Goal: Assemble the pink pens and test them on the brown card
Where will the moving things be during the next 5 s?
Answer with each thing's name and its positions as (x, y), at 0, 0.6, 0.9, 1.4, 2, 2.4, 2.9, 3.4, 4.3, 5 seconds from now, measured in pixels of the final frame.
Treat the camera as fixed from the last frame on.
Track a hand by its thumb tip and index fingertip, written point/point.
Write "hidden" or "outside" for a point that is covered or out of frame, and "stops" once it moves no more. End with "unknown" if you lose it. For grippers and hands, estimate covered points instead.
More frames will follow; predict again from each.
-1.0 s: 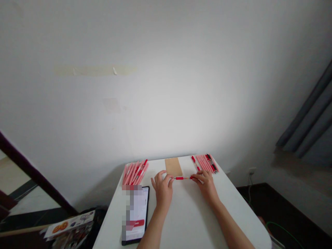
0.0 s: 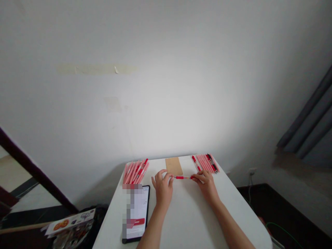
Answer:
left hand: (171, 178)/(173, 177) (165, 180)/(165, 175) (164, 180)/(165, 180) (169, 176)/(169, 176) (169, 174)/(168, 175) (169, 175)/(170, 177) (171, 177)/(171, 177) (173, 179)/(174, 178) stops

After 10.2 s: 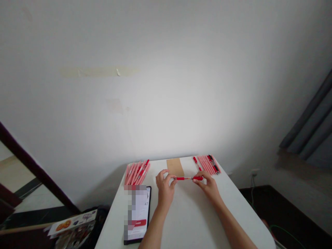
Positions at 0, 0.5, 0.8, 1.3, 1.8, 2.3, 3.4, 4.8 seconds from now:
pink pen with red cap and grip: (187, 178) (191, 177) (198, 175) (205, 181) (205, 181) (205, 181) (205, 181) (201, 172)
left hand: (175, 180)/(176, 178) (181, 183)/(181, 181) (183, 187)/(183, 182) (185, 193)/(186, 187) (185, 193)/(186, 187) (185, 193)/(186, 187) (185, 193)/(186, 187) (177, 185)/(176, 179)
right hand: (194, 180)/(196, 180) (200, 175)/(198, 172) (205, 171)/(204, 171) (214, 169)/(211, 174) (216, 169)/(213, 176) (214, 170)/(212, 176) (213, 170)/(212, 176) (203, 173)/(203, 172)

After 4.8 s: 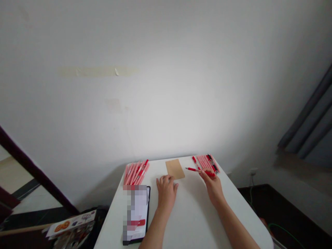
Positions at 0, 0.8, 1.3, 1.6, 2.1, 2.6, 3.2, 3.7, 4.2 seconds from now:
pink pen with red cap and grip: (200, 172) (200, 177) (200, 177) (199, 178) (197, 179) stops
brown card: (175, 169) (182, 177) (186, 181) (187, 183) (190, 186) stops
left hand: (176, 184)/(175, 179) (179, 187)/(178, 182) (182, 189)/(182, 187) (182, 191)/(180, 180) (184, 193)/(181, 184) stops
right hand: (202, 172)/(202, 171) (195, 177)/(195, 174) (194, 178)/(193, 175) (193, 179)/(191, 177) (190, 181)/(191, 181) stops

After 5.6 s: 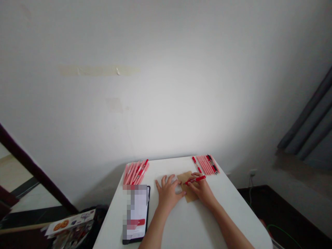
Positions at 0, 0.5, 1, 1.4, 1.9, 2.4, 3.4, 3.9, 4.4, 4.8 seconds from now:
pink pen with red cap and grip: (195, 181) (195, 179) (197, 178) (197, 178) (202, 174) (205, 176) (206, 178) (204, 175) (204, 174) (199, 172)
brown card: (189, 187) (190, 187) (190, 187) (190, 187) (191, 187) (191, 187) (191, 187) (178, 178) (174, 174) (174, 172)
left hand: (185, 194)/(181, 184) (185, 192)/(181, 184) (184, 192)/(181, 184) (185, 193)/(181, 184) (185, 193)/(181, 184) (185, 193)/(181, 183) (184, 193)/(181, 183) (172, 184)/(174, 179) (172, 183)/(171, 174) (170, 181)/(170, 173)
right hand: (189, 182)/(188, 182) (190, 181)/(189, 181) (191, 180)/(190, 181) (192, 179)/(192, 181) (198, 174)/(195, 175) (208, 169)/(205, 171) (215, 168)/(209, 177) (209, 170)/(202, 166) (202, 175)/(203, 166) (197, 176)/(199, 169)

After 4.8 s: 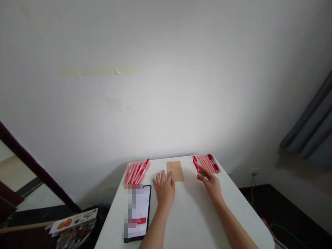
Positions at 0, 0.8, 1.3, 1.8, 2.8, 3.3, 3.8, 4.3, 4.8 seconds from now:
pink pen with red cap and grip: (200, 171) (191, 178) (191, 178) (191, 175) (194, 168) (196, 165) (196, 165) stops
left hand: (171, 180)/(171, 172) (179, 181)/(180, 174) (181, 178)/(184, 175) (181, 172)/(185, 171) (190, 165)/(190, 163) (195, 167)/(193, 164) (196, 167)/(193, 164) (196, 167)/(194, 164) (198, 165)/(196, 164)
right hand: (198, 175)/(199, 168) (192, 180)/(190, 178) (192, 179)/(190, 177) (196, 178)/(193, 175) (204, 173)/(202, 172) (202, 173)/(200, 173) (205, 173)/(203, 173) (207, 171)/(206, 172) (207, 172)/(207, 173)

